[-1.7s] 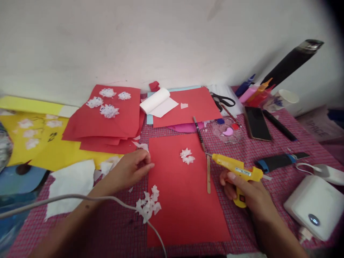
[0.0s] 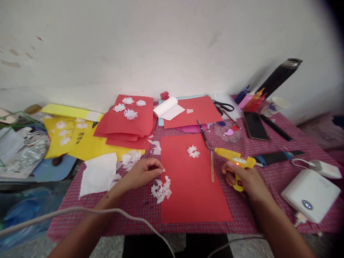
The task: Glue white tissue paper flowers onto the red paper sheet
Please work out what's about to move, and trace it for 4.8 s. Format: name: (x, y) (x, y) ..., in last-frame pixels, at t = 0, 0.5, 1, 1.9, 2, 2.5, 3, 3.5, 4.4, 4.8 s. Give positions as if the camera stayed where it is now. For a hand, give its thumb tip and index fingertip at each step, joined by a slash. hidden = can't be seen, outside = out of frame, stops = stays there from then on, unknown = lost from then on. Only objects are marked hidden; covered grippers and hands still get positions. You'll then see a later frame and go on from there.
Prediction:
yellow hot glue gun: (236, 160) (233, 159) (229, 156) (218, 153) (217, 153) (218, 153) (236, 163) stops
small white tissue petal: (163, 170) (179, 155) (203, 145) (201, 142) (201, 142) (201, 143) (203, 146) hidden hidden hidden
left hand: (162, 170)/(163, 172) (179, 154)/(177, 156) (202, 143)/(201, 146) (200, 140)/(199, 143) (199, 140)/(199, 143) (200, 142)/(200, 145) (199, 145)/(201, 148) (197, 144)/(197, 148) stops

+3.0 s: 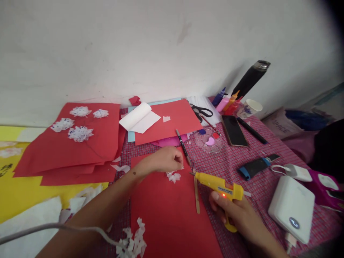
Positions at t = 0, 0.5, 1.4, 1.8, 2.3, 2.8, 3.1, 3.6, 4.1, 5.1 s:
left hand: (178, 168)/(180, 171) (176, 166)/(175, 171) (179, 167)/(176, 173) (177, 166)/(175, 172) (181, 163)/(178, 167) (170, 165)/(182, 168) (168, 171)/(177, 176) (169, 170)/(173, 176) (170, 170)/(175, 176) (160, 169)/(169, 165)

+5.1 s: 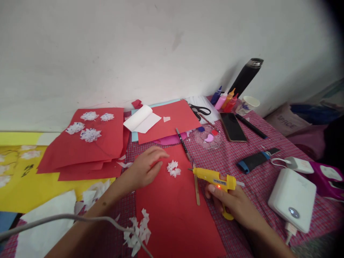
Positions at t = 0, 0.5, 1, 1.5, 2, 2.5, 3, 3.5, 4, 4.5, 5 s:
left hand: (160, 163)/(168, 159) (121, 202)/(124, 200) (114, 224)/(112, 231) (109, 215)/(115, 209) (92, 213)/(95, 231) (106, 225)/(105, 226) (89, 215)/(86, 230) (85, 215)/(82, 216) outside/(128, 253) outside/(138, 254) outside

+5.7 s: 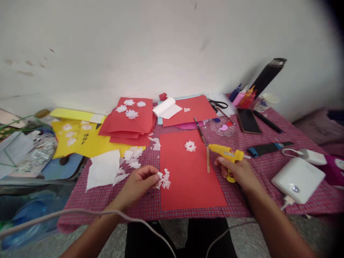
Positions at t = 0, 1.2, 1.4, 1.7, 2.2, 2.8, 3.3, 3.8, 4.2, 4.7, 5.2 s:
yellow hot glue gun: (227, 153) (219, 145) (218, 144) (219, 144) (234, 142) (239, 144) (240, 149) (241, 148) (238, 149) (230, 150) (217, 144)
small white tissue petal: (160, 175) (196, 137) (196, 138) (197, 138) (205, 132) (219, 148) (221, 155) (222, 157) (222, 160) (200, 143) (196, 140)
left hand: (160, 175)/(158, 177) (194, 136)/(195, 137) (195, 136)/(194, 139) (196, 136)/(195, 139) (206, 131)/(201, 134) (219, 147)/(215, 149) (220, 156)/(219, 157) (220, 159)/(223, 160) (218, 159)/(223, 162) (198, 143)/(199, 145) (195, 137)/(196, 141)
right hand: (219, 157)/(218, 165) (213, 146)/(208, 153) (214, 145)/(211, 155) (214, 144)/(212, 154) (222, 143)/(219, 147) (222, 147)/(224, 146) (222, 153)/(225, 153) (224, 154)/(226, 154) (222, 156)/(223, 155) (223, 150)/(217, 159) (212, 145)/(213, 157)

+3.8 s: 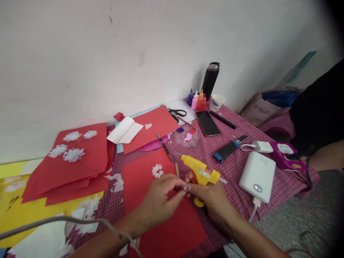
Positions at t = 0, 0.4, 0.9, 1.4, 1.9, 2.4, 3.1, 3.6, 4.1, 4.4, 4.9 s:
yellow hot glue gun: (200, 171) (199, 172) (193, 173) (180, 167) (178, 169) (180, 173) (184, 174) stops
small white tissue petal: (185, 188) (186, 191) (161, 173) (159, 167) (159, 165) (160, 167) hidden hidden hidden hidden hidden
left hand: (184, 191)/(187, 192) (182, 191)/(188, 193) (159, 175)/(161, 177) (157, 164)/(160, 167) (157, 164)/(159, 167) (158, 165)/(161, 168) (163, 165)/(162, 170) (161, 167)/(159, 171) (161, 166)/(161, 170) (161, 168)/(161, 172) (158, 166)/(161, 170)
right hand: (185, 185)/(188, 181) (185, 187)/(187, 182) (185, 177)/(183, 187) (175, 171)/(179, 185) (172, 174)/(166, 172) (174, 177)/(173, 185) (178, 179)/(172, 180) (179, 179)/(178, 189) (179, 179)/(175, 183) (179, 179)/(175, 184) (179, 178)/(172, 175)

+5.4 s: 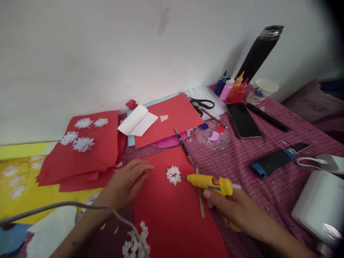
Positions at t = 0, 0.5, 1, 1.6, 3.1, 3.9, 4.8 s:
yellow hot glue gun: (212, 184) (213, 185) (215, 188) (216, 191) (227, 204) (215, 226) (218, 244)
small white tissue petal: hidden hidden hidden (131, 247) (159, 225) (194, 257) outside
left hand: (146, 173)/(153, 170) (102, 209)/(108, 206) (110, 252)/(119, 243) (128, 252)/(135, 247) (159, 226)/(155, 221) outside/(190, 254) outside/(178, 257)
right hand: (204, 191)/(203, 201) (205, 186)/(210, 208) (206, 192)/(209, 208) (207, 196)/(211, 209) (207, 219)/(209, 213) (195, 245)/(199, 235) outside/(197, 246)

